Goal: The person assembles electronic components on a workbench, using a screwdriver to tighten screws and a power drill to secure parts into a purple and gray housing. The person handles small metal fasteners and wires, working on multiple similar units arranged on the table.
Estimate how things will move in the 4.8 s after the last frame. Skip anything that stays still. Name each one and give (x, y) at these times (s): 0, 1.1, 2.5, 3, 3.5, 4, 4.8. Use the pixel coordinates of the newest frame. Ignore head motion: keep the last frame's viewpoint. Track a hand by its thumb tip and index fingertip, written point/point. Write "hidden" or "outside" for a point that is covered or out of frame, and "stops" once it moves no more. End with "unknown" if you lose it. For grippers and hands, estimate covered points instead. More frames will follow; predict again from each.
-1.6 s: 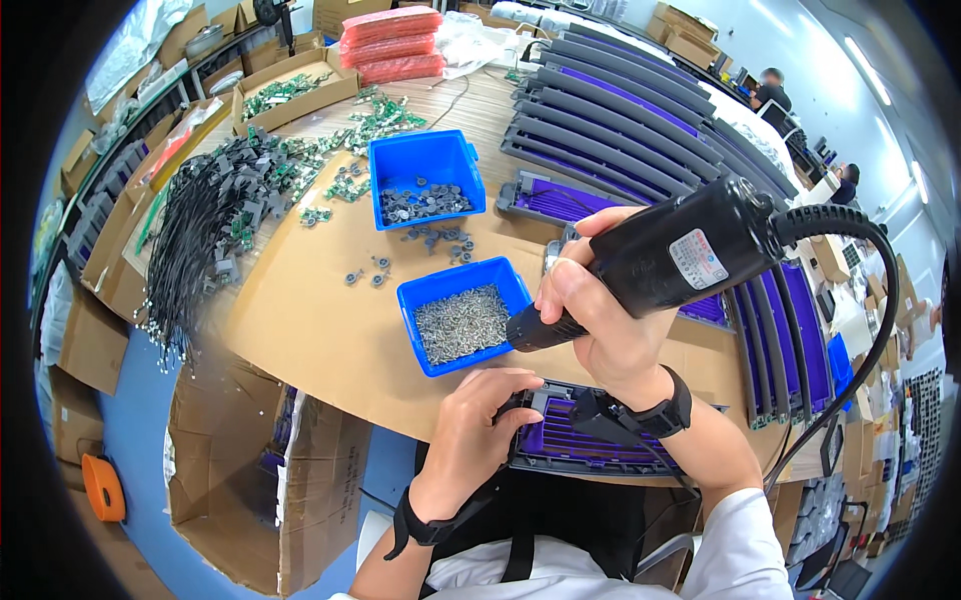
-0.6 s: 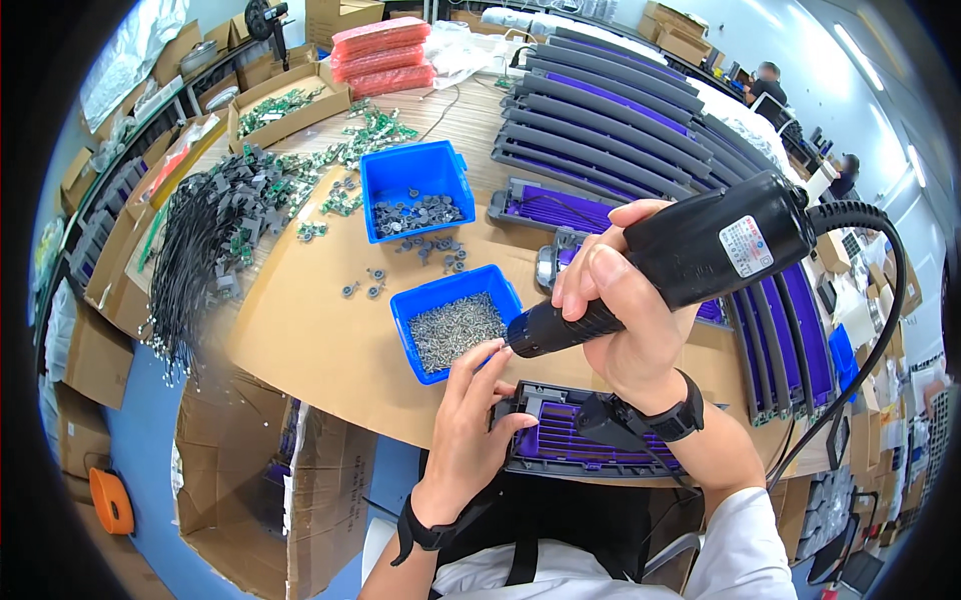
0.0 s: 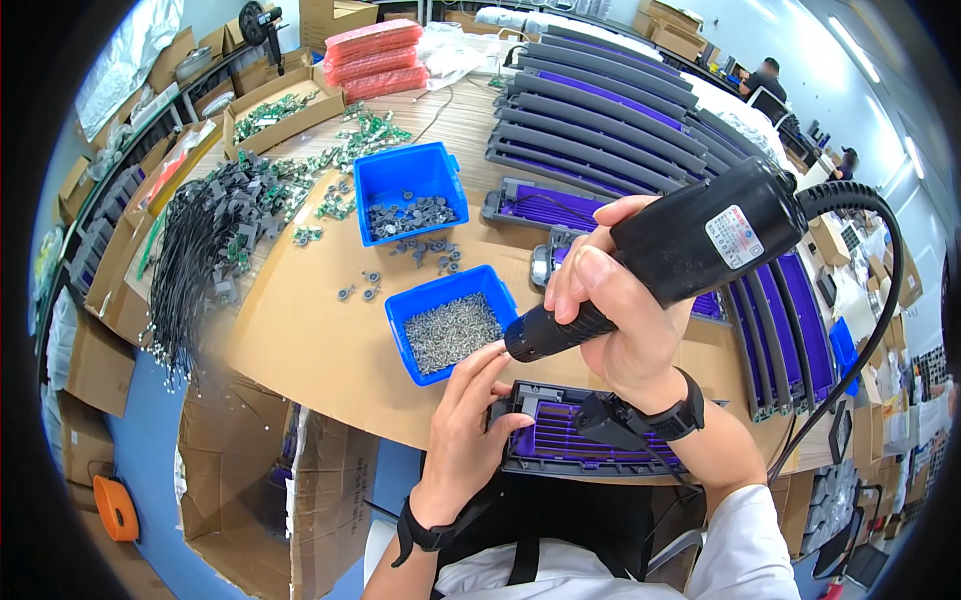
black electric screwdriver: (673, 252) (661, 304) (651, 309) (650, 323) (855, 403) (868, 431) (877, 469)
purple and gray housing: (605, 432) (606, 435) (606, 437) (608, 437) (619, 433) (622, 456) (627, 406)
left hand: (529, 417)/(509, 354) (530, 416)/(522, 381) (527, 417)/(519, 386) (528, 416)/(519, 384) (540, 419)/(521, 377) (514, 468)/(532, 452) (543, 428)/(543, 399)
right hand: (584, 252)/(596, 201) (529, 349)/(553, 287) (512, 370)/(545, 312) (510, 384)/(540, 321) (831, 430)/(860, 326) (905, 474)/(910, 455) (898, 491)/(910, 462)

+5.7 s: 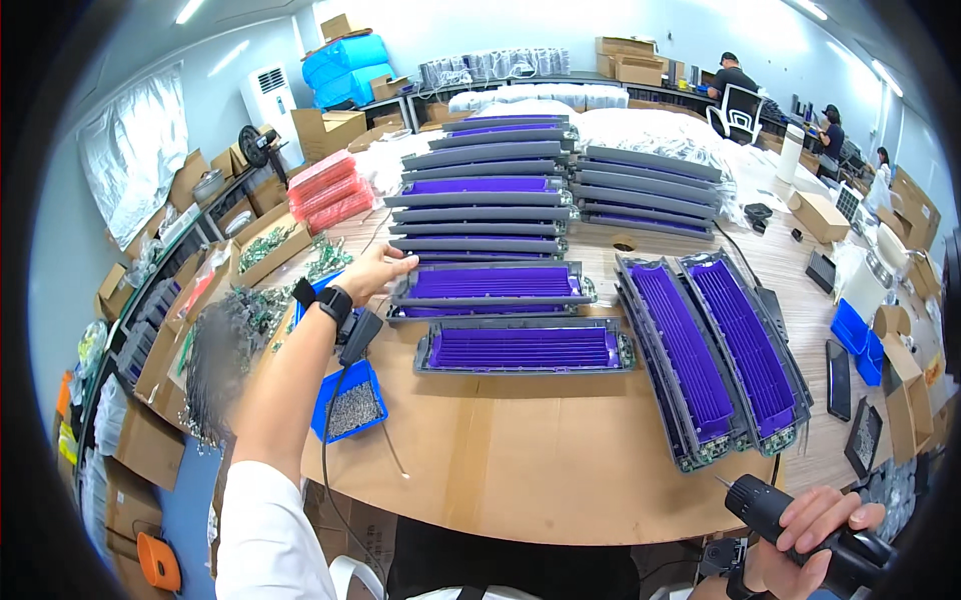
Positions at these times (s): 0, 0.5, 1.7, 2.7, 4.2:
black electric screwdriver: (818, 537) (784, 582) (564, 473) (554, 461) (404, 394)
purple and gray housing: (522, 348) (522, 343) (472, 446) (472, 446) (471, 468)
small gray component with black wire: hidden hidden hidden (232, 351) (405, 439)
left hand: (416, 263)/(403, 259) (473, 390)/(474, 380) (240, 395)/(231, 388) (231, 356)/(229, 352) (399, 441)/(394, 423)
right hand: (816, 560)/(864, 507) (743, 598)/(815, 546) (572, 488)/(561, 456) (574, 480)/(563, 445) (412, 423)/(408, 378)

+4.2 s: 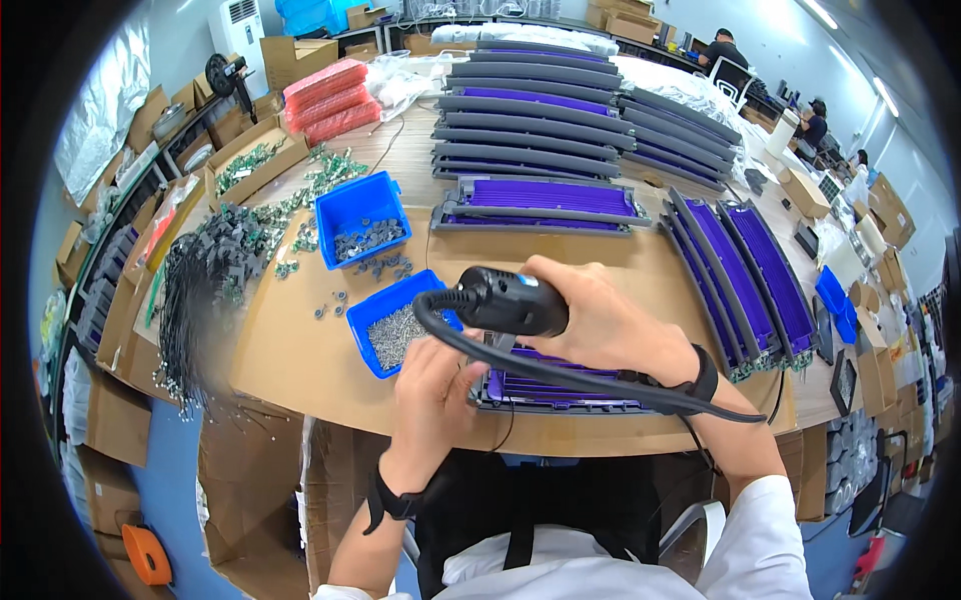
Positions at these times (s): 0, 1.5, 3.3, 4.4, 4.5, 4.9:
black electric screwdriver: (515, 303) (507, 310) (516, 317) (490, 342) (494, 340) (500, 332)
purple and gray housing: (578, 384) (574, 381) (574, 381) (586, 393) (588, 392) (600, 396)
blue bin of screws: (401, 325) (385, 309) (391, 346) (380, 341) stops
small gray component with black wire: (493, 360) (495, 369) (495, 369) (503, 379) (505, 376) (512, 381)
left hand: (482, 364)/(479, 343) (391, 357)/(350, 277) (397, 397)/(368, 332) (501, 382)/(495, 351) (500, 381)/(497, 349) (504, 394)/(499, 364)
right hand: (524, 337)/(522, 284) (527, 333)/(517, 296) (535, 335)/(522, 299) (521, 359)/(510, 323) (521, 361)/(513, 322) (523, 363)/(519, 320)

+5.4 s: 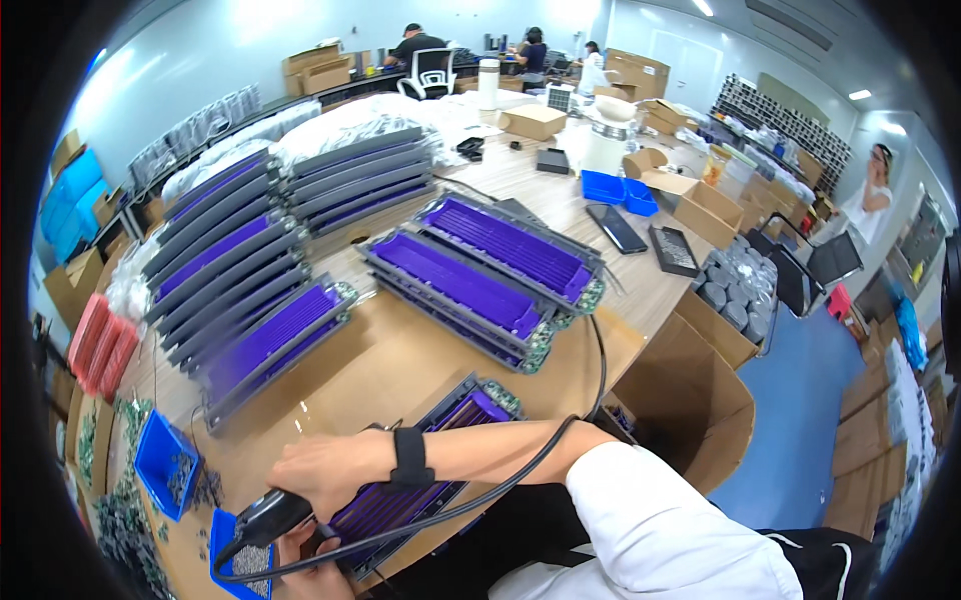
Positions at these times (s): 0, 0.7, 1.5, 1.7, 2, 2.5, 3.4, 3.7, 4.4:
black electric screwdriver: (273, 517) (280, 518) (297, 505) (297, 516) (295, 518) (199, 476) (214, 484) (207, 476) (207, 474)
purple and gray housing: (420, 480) (408, 496) (394, 508) (394, 509) (393, 512) (372, 528) stops
small gray component with black wire: hidden hidden (332, 535) (332, 535) (332, 540) (323, 552) stops
left hand: (331, 539)/(305, 520) (340, 548)/(313, 526) (336, 541)/(313, 523) (338, 545)/(314, 527) (340, 546)/(314, 528) (331, 557)/(304, 540) (330, 555)/(300, 539) (333, 555)/(294, 538) (335, 554)/(275, 529)
right hand: (324, 507)/(305, 493) (329, 520)/(300, 497) (328, 514)/(302, 489) (329, 521)/(303, 498) (327, 524)/(300, 500) (197, 525)/(171, 466) (209, 525)/(186, 488) (200, 507)/(176, 465) (198, 501)/(172, 456)

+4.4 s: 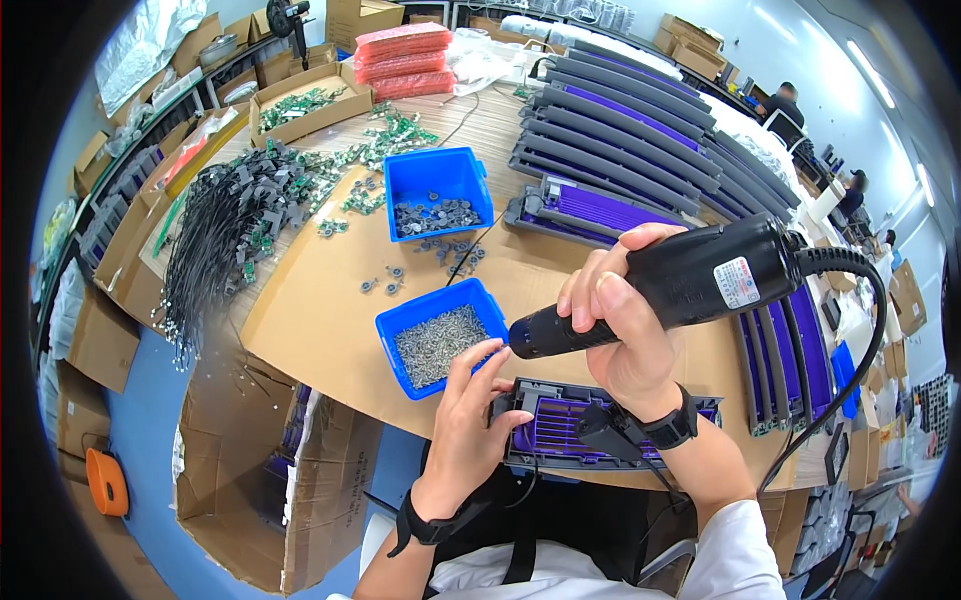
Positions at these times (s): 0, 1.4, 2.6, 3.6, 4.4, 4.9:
black electric screwdriver: (676, 285) (725, 329) (705, 306) (688, 311) (676, 310) (716, 290)
left hand: (524, 415)/(510, 349) (526, 410)/(521, 381) stops
right hand: (597, 280)/(625, 223) (616, 358)/(649, 295) (602, 357)/(612, 301) (575, 367)/(605, 312) (568, 362)/(594, 311) (595, 318)/(624, 252)

